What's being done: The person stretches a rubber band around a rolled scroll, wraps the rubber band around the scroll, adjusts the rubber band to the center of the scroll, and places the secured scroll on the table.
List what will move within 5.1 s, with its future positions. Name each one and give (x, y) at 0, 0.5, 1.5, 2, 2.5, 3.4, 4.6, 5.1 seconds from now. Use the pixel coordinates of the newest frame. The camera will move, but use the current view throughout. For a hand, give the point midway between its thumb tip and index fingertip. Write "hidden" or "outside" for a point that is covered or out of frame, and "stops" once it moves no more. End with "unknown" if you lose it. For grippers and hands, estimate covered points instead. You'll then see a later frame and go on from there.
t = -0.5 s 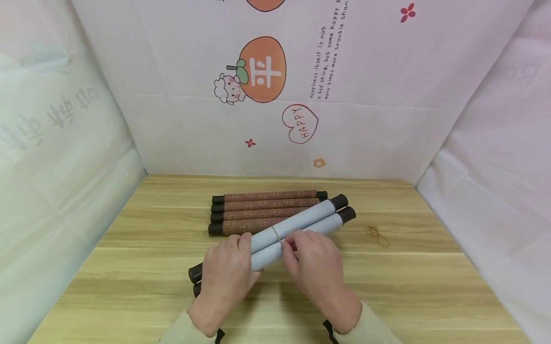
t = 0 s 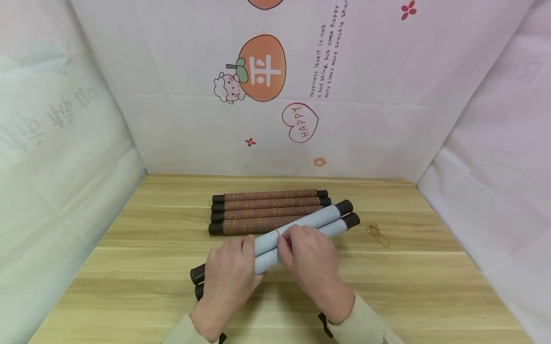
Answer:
pale blue banded scroll: (276, 246) (270, 243) (165, 216) (142, 222) (137, 229) stops
left hand: (260, 253) (256, 256) (171, 230) (145, 241) (140, 246) (143, 246) (259, 217) (273, 224)
right hand: (290, 240) (288, 239) (316, 235) (319, 234) (320, 235) (323, 237) (362, 226) (369, 229)

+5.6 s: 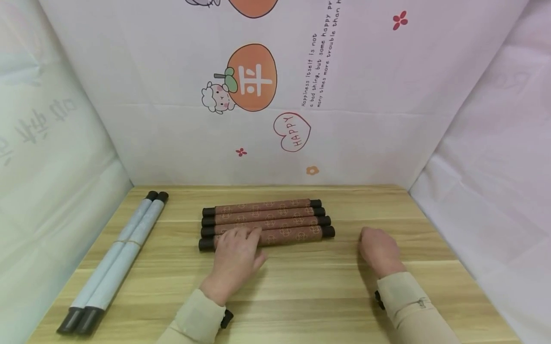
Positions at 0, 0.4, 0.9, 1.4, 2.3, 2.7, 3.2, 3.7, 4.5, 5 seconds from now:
yellow rubber band: hidden hidden hidden (356, 230) (311, 238) (282, 241) (279, 241) (277, 243) (278, 247) (281, 248)
left hand: (269, 242) (269, 244) (272, 246) (276, 248) (293, 247) (290, 242) (281, 239) (277, 234) (281, 239) (275, 235)
right hand: (371, 243) (375, 244) (371, 231) (364, 224) (316, 229) (290, 238) (286, 243) (291, 243) (288, 251) (293, 243)

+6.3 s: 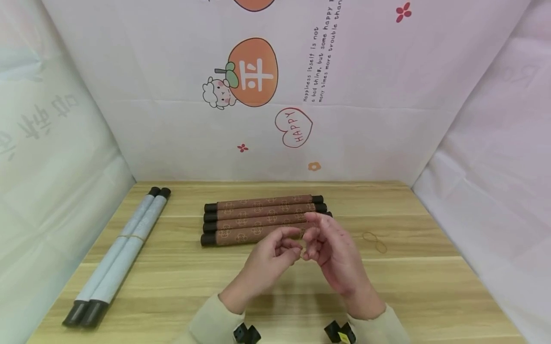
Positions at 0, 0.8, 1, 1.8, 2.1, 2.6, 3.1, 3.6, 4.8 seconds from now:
brown patterned scroll: (269, 228) (268, 229) (269, 229) (266, 233) (266, 237) (265, 237) (265, 237) (265, 238) (257, 243)
yellow rubber band: (303, 247) (326, 231) stops
left hand: (306, 240) (282, 228) (278, 230) (272, 234) (271, 236) (280, 239) (286, 240) (287, 238) (280, 242)
right hand: (320, 219) (338, 213) stops

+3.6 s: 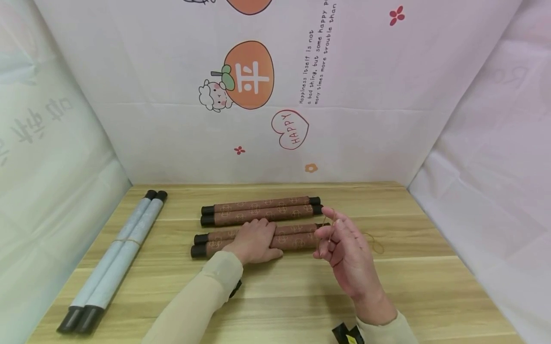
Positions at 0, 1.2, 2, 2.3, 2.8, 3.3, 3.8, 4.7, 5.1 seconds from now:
brown patterned scroll: (263, 240) (255, 245) (237, 251) (236, 253) (243, 257) stops
yellow rubber band: (323, 233) (325, 234) (322, 236) (320, 238) (312, 245) (308, 254) (308, 255) (310, 245) (307, 240)
left hand: (284, 240) (277, 244) (259, 246) (259, 249) (263, 256) (264, 260) (265, 260) (264, 256) (266, 254)
right hand: (335, 215) (334, 217) (328, 223) (322, 230) (310, 241) (309, 255) (310, 254) (315, 237) (306, 251)

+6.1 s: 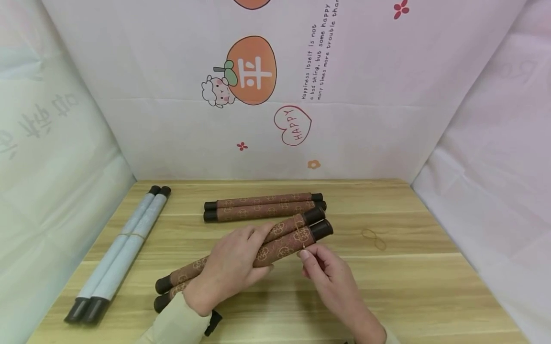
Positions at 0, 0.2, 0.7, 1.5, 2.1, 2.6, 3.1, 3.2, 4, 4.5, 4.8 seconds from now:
brown patterned scroll: (249, 255) (250, 255) (244, 256) (234, 245) (223, 230) (233, 233) (236, 248) (236, 248) (226, 254) stops
yellow rubber band: (301, 235) (301, 235) (294, 239) (287, 252) (269, 214) (272, 221) (281, 246) (281, 246) (297, 252) (300, 255) (300, 256)
left hand: (278, 244) (281, 246) (282, 240) (267, 228) (251, 213) (257, 222) (266, 244) (267, 245) (274, 250) (281, 247) (283, 249)
right hand: (307, 257) (306, 258) (302, 262) (316, 311) (332, 301) (340, 253) (317, 233) (317, 231) (303, 239) (300, 239) (298, 244)

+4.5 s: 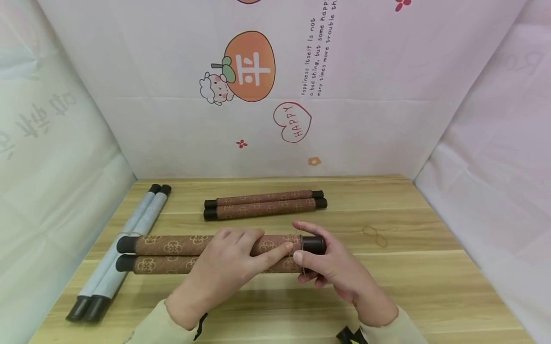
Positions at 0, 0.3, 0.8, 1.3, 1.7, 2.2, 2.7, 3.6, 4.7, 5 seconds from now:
brown patterned scroll: (222, 254) (223, 255) (224, 257) (220, 259) (217, 263) (220, 265) (219, 267) (227, 271) (233, 275) (235, 274)
yellow rubber band: (300, 254) (299, 255) (295, 248) (291, 241) (291, 244) (289, 248) (286, 253) (289, 260) hidden hidden
left hand: (280, 247) (282, 248) (280, 245) (275, 242) (279, 245) (285, 251) (278, 260) (273, 263) (278, 264) (281, 266)
right hand: (299, 238) (298, 243) (306, 233) (307, 241) (305, 234) (303, 234) (293, 249) (300, 261) (292, 267) (291, 267)

